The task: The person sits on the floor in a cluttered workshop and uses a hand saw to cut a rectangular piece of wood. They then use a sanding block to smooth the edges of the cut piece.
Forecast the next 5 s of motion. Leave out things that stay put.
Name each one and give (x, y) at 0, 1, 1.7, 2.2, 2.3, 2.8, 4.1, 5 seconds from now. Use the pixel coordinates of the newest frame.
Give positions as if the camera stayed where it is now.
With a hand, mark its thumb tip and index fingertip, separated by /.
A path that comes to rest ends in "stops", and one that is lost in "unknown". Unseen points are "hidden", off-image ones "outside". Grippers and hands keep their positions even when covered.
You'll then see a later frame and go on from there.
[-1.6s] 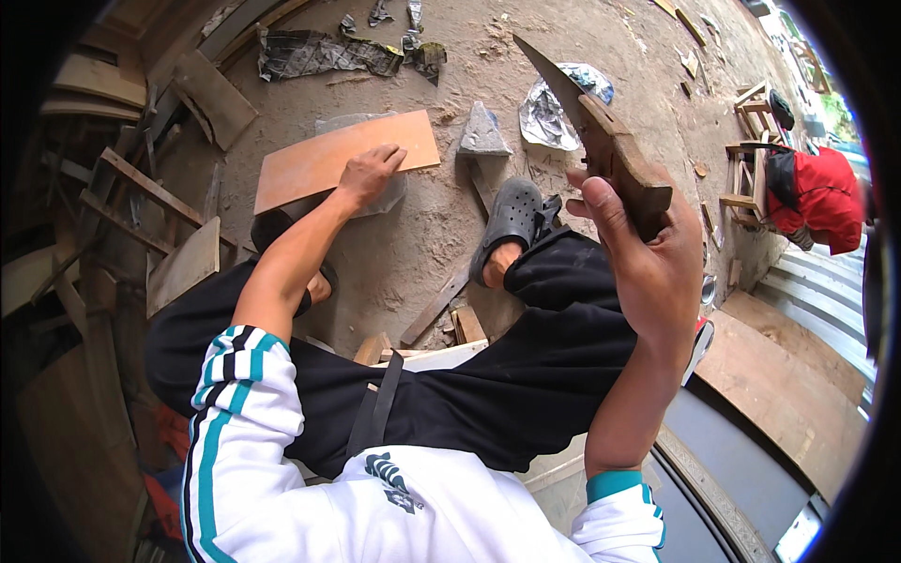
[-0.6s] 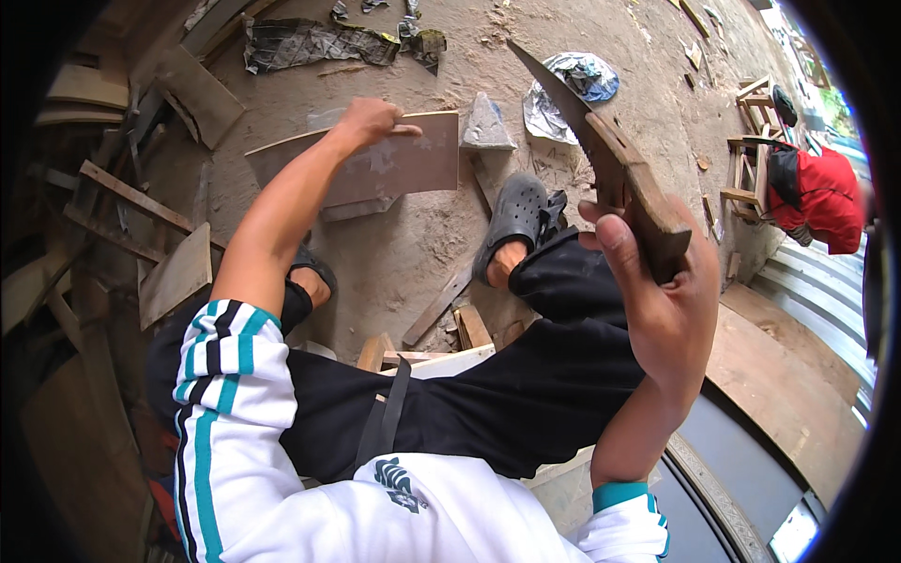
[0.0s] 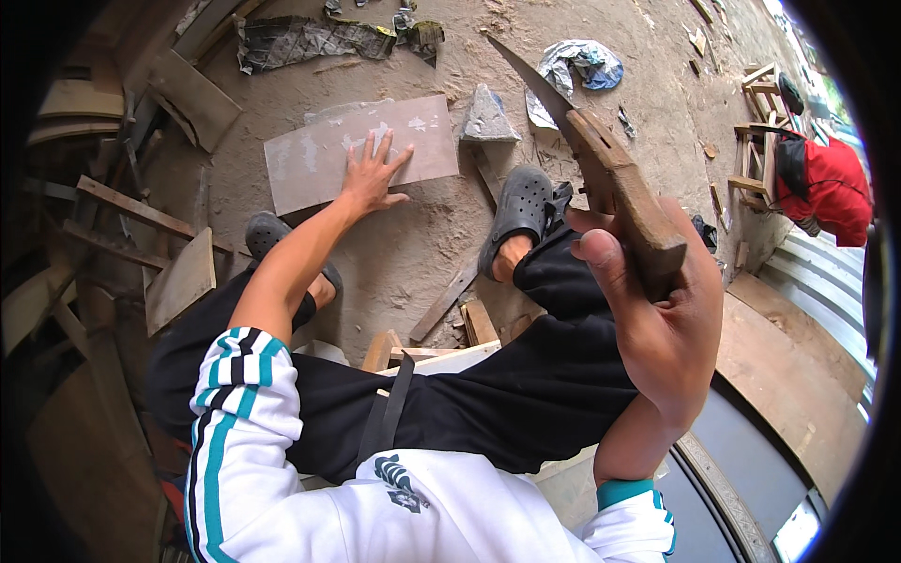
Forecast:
hand saw with wooden handle: (587, 138) (646, 188) (654, 179) (595, 141) (594, 146) (568, 156) (417, 181) (404, 173)
left hand: (404, 196)/(410, 145) (404, 154)/(397, 128) (409, 103)/(381, 101) (402, 134)/(391, 108) (410, 158)/(404, 121) (414, 178)/(405, 141) (387, 204)/(376, 172) (407, 177)/(390, 130)
right hand: (586, 239)/(607, 222) (630, 260)/(647, 256) (641, 252)/(651, 240) (609, 249)/(626, 227) (607, 248)/(624, 228) (567, 231)/(591, 237) (426, 234)/(425, 231) (414, 233)/(419, 231)

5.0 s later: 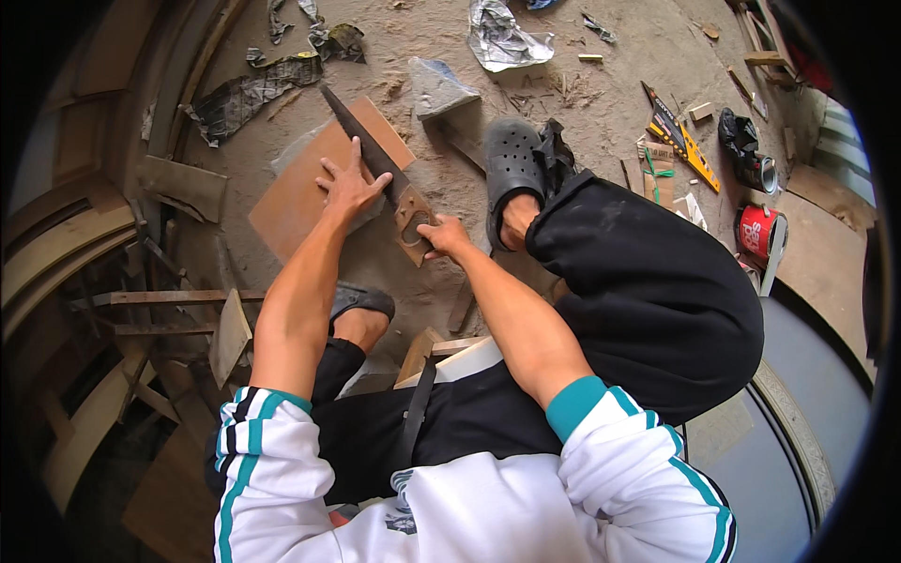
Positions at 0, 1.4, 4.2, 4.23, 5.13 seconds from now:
right hand: (417, 228)/(427, 222) (522, 100)/(524, 99) (420, 202)/(431, 197) stops

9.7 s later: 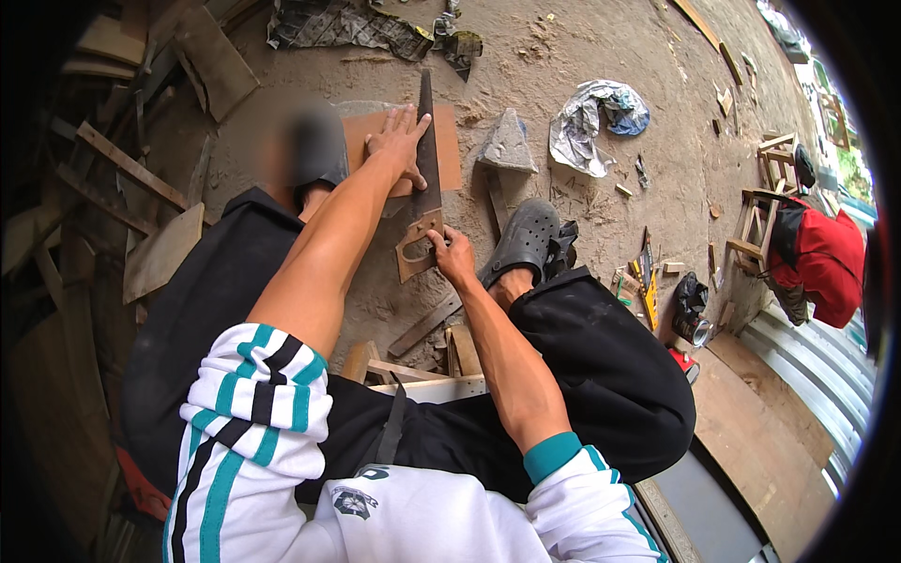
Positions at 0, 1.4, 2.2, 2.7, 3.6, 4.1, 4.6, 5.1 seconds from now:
small nail: hidden hidden hidden (452, 221) (458, 219) (462, 219) (465, 131) (458, 126)
right hand: (430, 232)/(434, 229) (432, 239)/(431, 225) (435, 236)/(437, 225) (459, 219)/(452, 215) (436, 242)/(437, 226) (460, 226)/(460, 214) (471, 130)/(472, 124) (462, 129)/(460, 130)

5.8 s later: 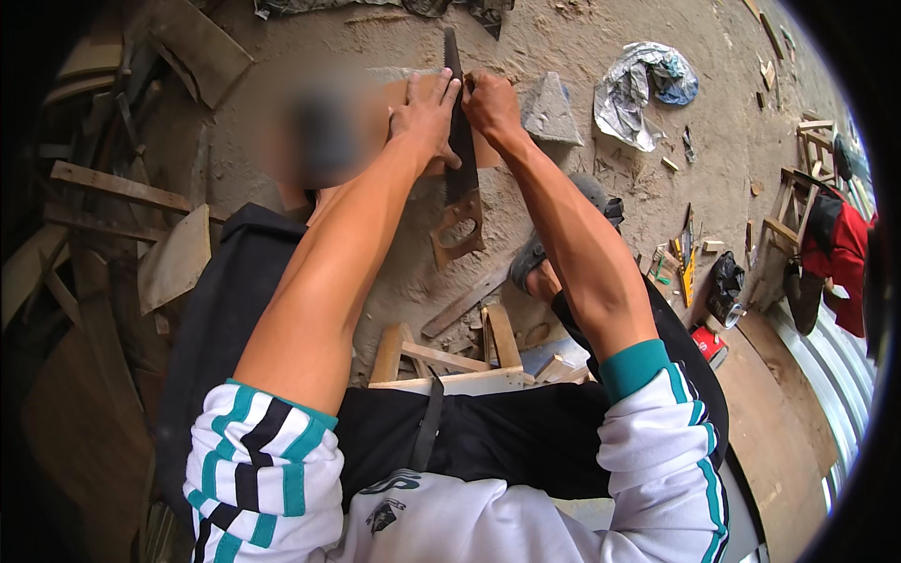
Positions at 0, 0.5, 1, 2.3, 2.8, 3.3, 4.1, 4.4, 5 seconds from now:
hand saw with wooden handle: (460, 159) (461, 160) (460, 160) (460, 163) (461, 160) (458, 161) (451, 146) (458, 145) (652, 168)
small nail: (466, 82) (467, 83) (468, 85) (471, 119) hidden hidden hidden hidden hidden
left hand: (454, 164)/(457, 82) (454, 167)/(459, 83) (454, 166)/(458, 83) (453, 164)/(456, 83) (453, 161)/(457, 79) (449, 160)/(454, 77) (447, 176)/(407, 155) (442, 188)/(418, 160) (449, 108)/(414, 68)
right hand: (462, 82)/(468, 86) (470, 79)/(469, 78) (479, 80)/(475, 75) (469, 118)/(470, 119) (492, 194)/(483, 182) (514, 218)/(511, 212) (544, 182)/(561, 172) (449, 216)/(465, 194) (617, 206)/(623, 197)

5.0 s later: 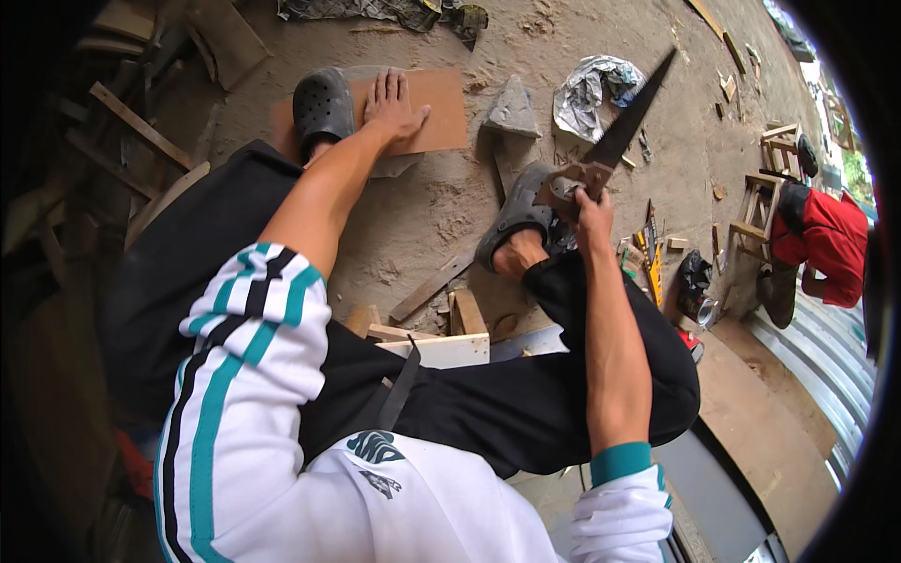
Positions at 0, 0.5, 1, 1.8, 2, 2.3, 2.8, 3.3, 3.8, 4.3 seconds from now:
rectangular plywood board: (369, 115) (369, 115) (369, 115) (369, 115) (367, 110) (365, 114) (371, 121) (367, 150) (371, 150) (371, 142)
hand saw with wooden handle: (605, 155) (578, 183) (554, 181) (551, 194) (551, 180) (550, 161) (536, 148) (520, 147) (501, 173) (455, 218)
left hand: (426, 106)/(400, 71) (457, 246)/(479, 220) (418, 191)/(410, 188) (420, 158)/(419, 110) (421, 139)/(411, 96) (406, 103)/(389, 66) (399, 111)/(387, 70) (398, 141)/(388, 96) (398, 174)/(383, 126) (331, 181)/(291, 174)
right hand: (575, 190)/(581, 184) (559, 204)/(559, 206) (539, 207)/(536, 211) (563, 244)/(558, 246) (557, 233)/(552, 235) (552, 213)/(549, 215) (540, 202)/(540, 206) (531, 200)/(529, 205) (511, 215)/(509, 216) (482, 260)/(495, 257)

